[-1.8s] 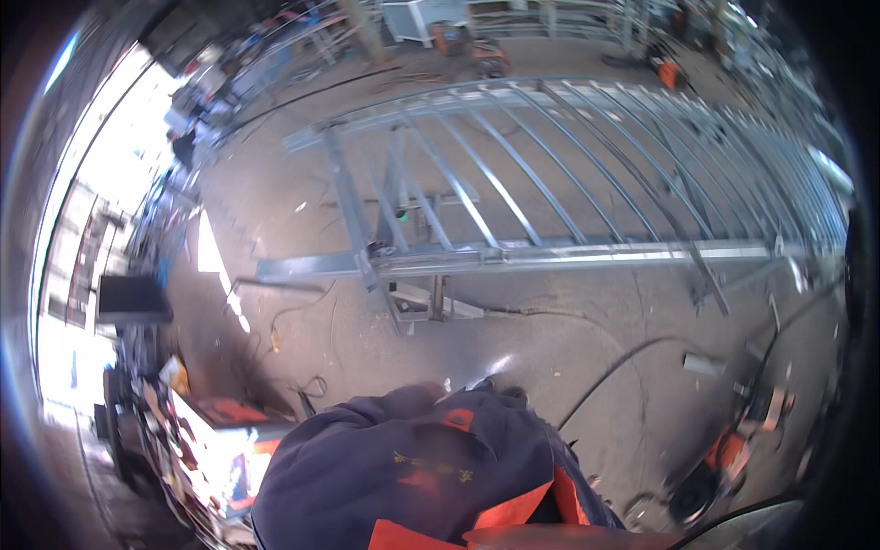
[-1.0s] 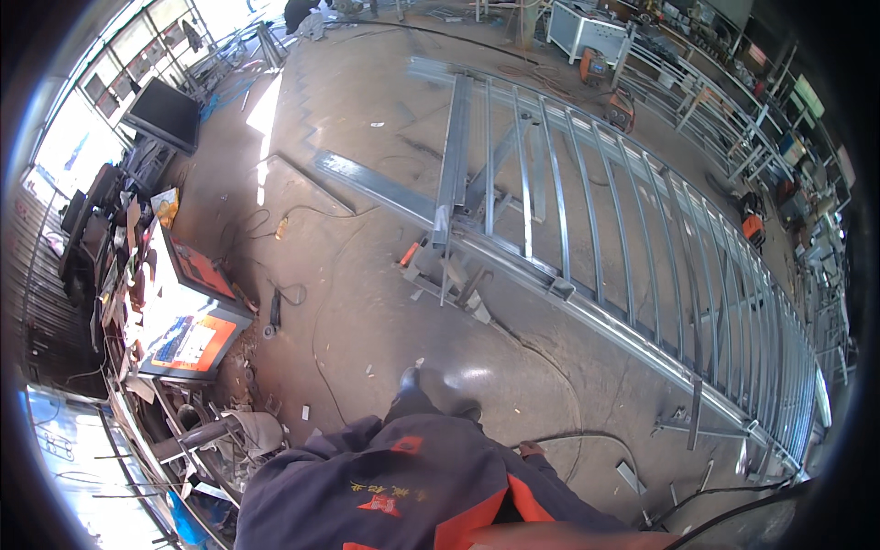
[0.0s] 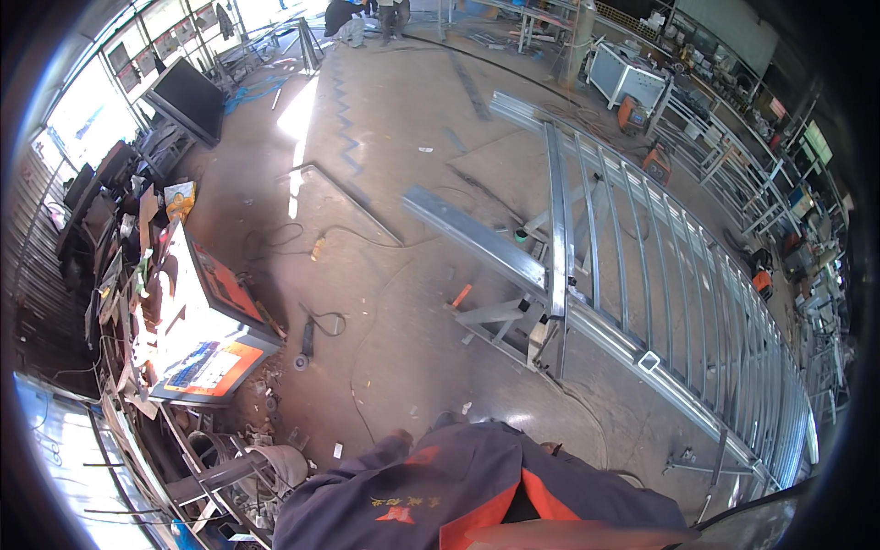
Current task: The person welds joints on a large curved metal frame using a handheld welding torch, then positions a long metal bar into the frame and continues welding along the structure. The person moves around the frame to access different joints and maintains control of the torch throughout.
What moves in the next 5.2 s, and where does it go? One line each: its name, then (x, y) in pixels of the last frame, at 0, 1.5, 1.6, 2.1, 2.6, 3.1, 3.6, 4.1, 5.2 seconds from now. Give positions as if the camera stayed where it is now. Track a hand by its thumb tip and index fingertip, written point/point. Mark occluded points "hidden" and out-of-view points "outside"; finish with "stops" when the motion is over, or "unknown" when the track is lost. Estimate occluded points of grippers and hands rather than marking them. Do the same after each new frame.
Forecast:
left hand: (412, 440)/(409, 440) (337, 347)/(337, 349) (334, 343)/(335, 345) (311, 280)/(309, 284) (315, 216)/(316, 220) (314, 203)/(314, 208) (342, 170)/(340, 174) (417, 146)/(414, 150) (572, 169)/(589, 173)
right hand: (532, 452)/(536, 451) (448, 326)/(451, 327) (429, 299)/(429, 303) (376, 209)/(374, 208) (383, 184)/(383, 184) (374, 166)/(376, 166) (411, 159)/(413, 160) (452, 174)/(457, 176) (532, 379)/(517, 380)

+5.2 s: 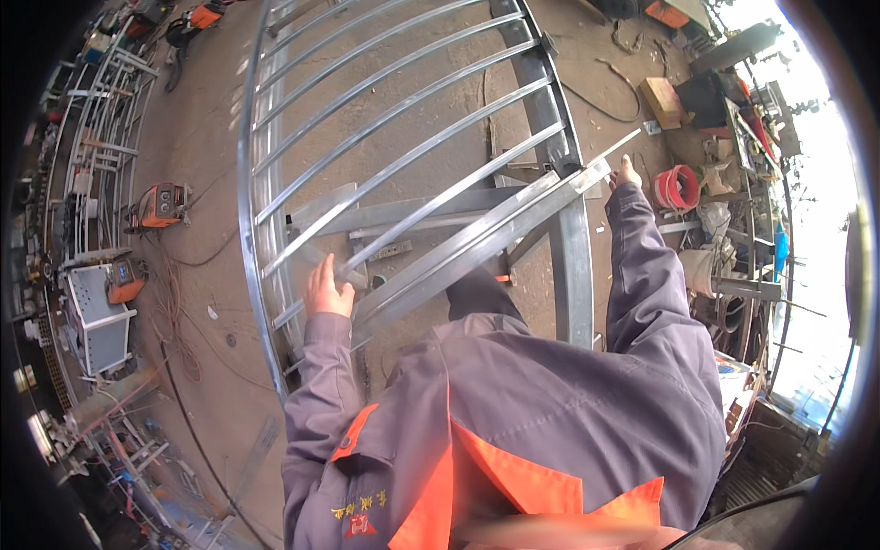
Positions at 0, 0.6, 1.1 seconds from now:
slatted metal railing panel: (399, 96) (396, 2) outside
left hand: (346, 285)/(330, 256) (363, 275)/(350, 282) (366, 296)/(354, 299)
right hand: (620, 153)/(614, 166) (632, 148)/(608, 153) (640, 148)/(618, 157)

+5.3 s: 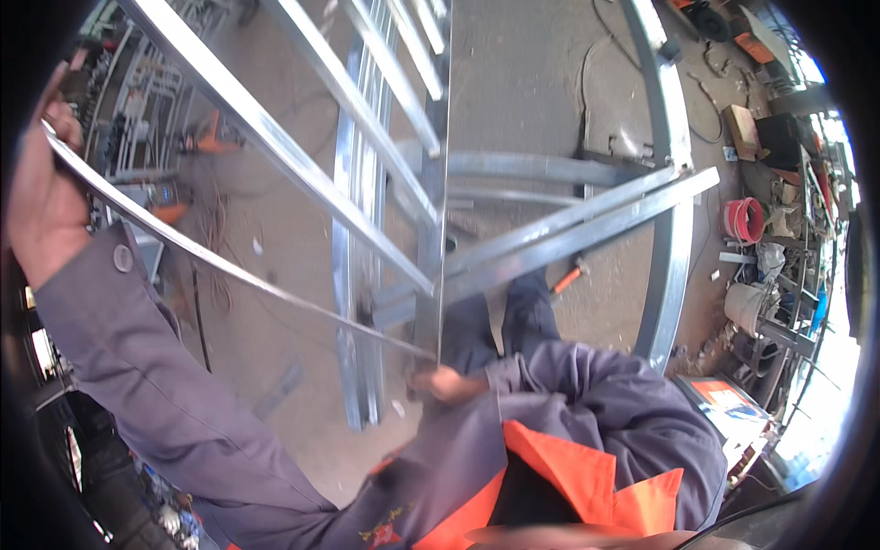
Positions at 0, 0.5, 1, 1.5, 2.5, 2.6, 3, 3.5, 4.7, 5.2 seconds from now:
slatted metal railing panel: (337, 76) outside outside (309, 6) outside outside outside outside (334, 20) (336, 26)
right hand: (408, 381)/(409, 389) (424, 370)/(424, 376) (420, 364)/(416, 367) (429, 369)/(431, 377) (445, 374)/(450, 383) (445, 375)/(450, 380) (448, 372)/(453, 374) (446, 374)/(444, 374) (450, 382)/(453, 383) (461, 399)/(456, 387)

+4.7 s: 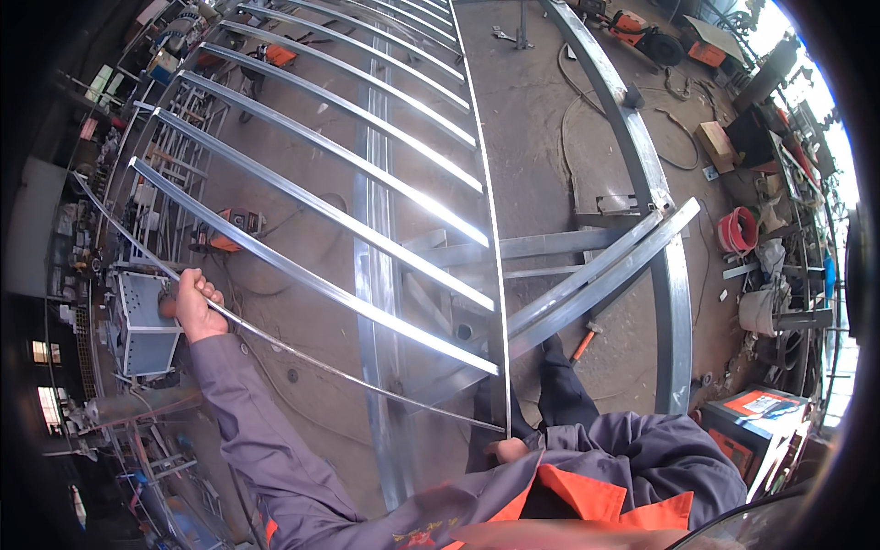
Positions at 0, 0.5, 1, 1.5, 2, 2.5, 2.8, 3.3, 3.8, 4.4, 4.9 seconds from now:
slatted metal railing panel: (344, 131) (345, 136) (351, 166) (416, 112) (536, 128) (565, 133) (554, 128) (554, 144) (554, 144) (598, 178) (432, 82)
left hand: (195, 269)/(193, 283) (214, 274)/(211, 288) (234, 279)/(231, 292) (314, 275)/(308, 287) (410, 292)/(404, 303) (445, 296)/(442, 309) (445, 300)/(445, 313) (445, 299)/(445, 313) (446, 298)/(445, 310) (532, 335)/(525, 313) (594, 477)/(597, 464)
right hand: (485, 456)/(488, 456) (498, 469)/(492, 460) (510, 461)/(508, 459) (597, 435)/(594, 436) (666, 434)/(665, 431) (675, 424)/(672, 424) (674, 425)/(672, 424) (669, 427)/(667, 427) (672, 425)/(671, 424) (691, 449)/(690, 445) (565, 497)/(558, 498)

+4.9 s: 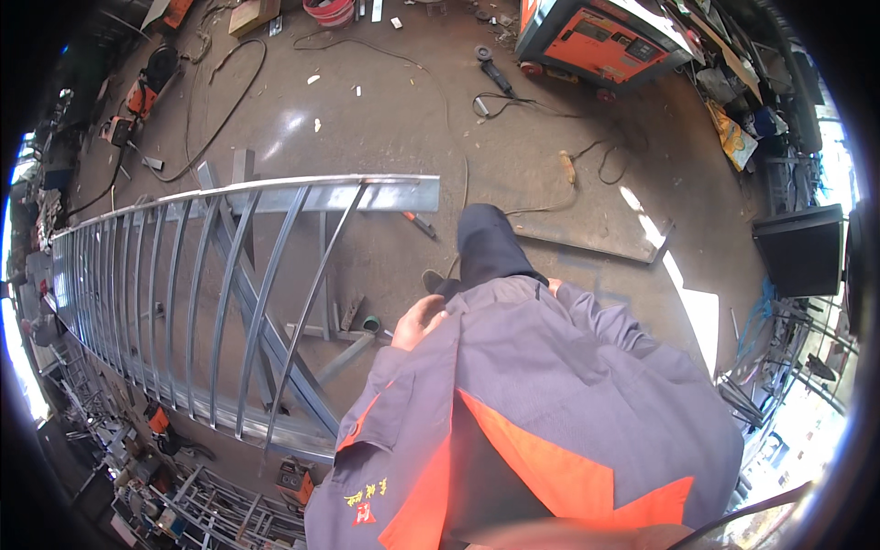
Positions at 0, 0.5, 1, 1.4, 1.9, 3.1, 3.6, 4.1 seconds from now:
left hand: (445, 315)/(441, 299) (540, 184)/(536, 184) (500, 66)/(495, 74) (369, 11)/(372, 20) (361, 126)/(366, 139) (183, 157)/(191, 163) (142, 177)/(149, 181) (112, 198)/(117, 200)
right hand: (532, 284)/(536, 287) (583, 213)/(585, 219) (552, 110)/(555, 113) (445, 36)/(450, 39) (341, 7)/(345, 9) (200, 58)/(207, 57) (136, 95)/(140, 94) (124, 114)/(129, 110)

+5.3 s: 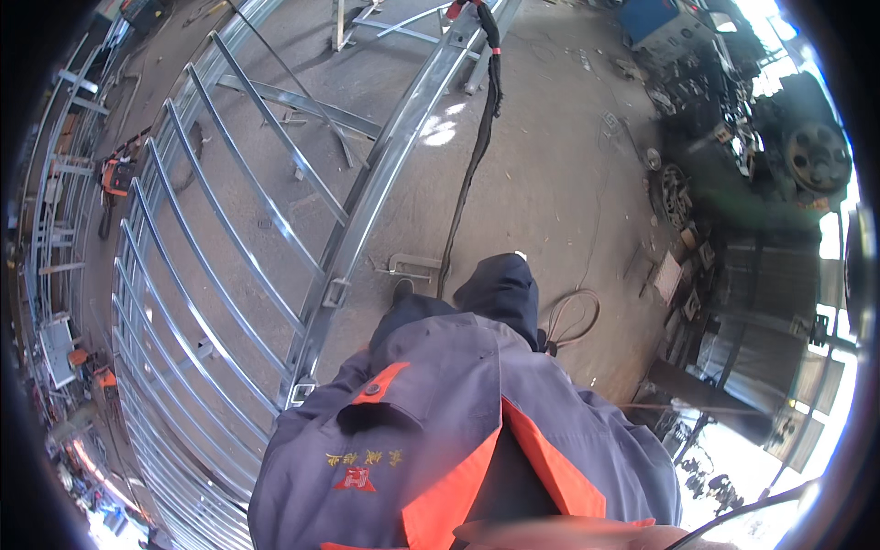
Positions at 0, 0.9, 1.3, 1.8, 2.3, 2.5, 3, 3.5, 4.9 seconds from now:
handheld welding torch with red grip: (461, 7) (461, 7) (461, 7) (453, 27) outside outside outside (298, 81) (312, 146)
left hand: (380, 336)/(376, 334) (481, 219)/(474, 224) (495, 192)/(490, 199) (564, 174)/(563, 183) (564, 155)/(565, 163) (560, 159)/(560, 167) (549, 203)/(548, 210) (547, 216)/(546, 223) (559, 219)/(558, 227)
right hand: (529, 348)/(528, 348) (571, 63)/(564, 69) outside (440, 25)/(449, 30) outside outside outside (297, 68)/(308, 89) (322, 145)/(334, 147)

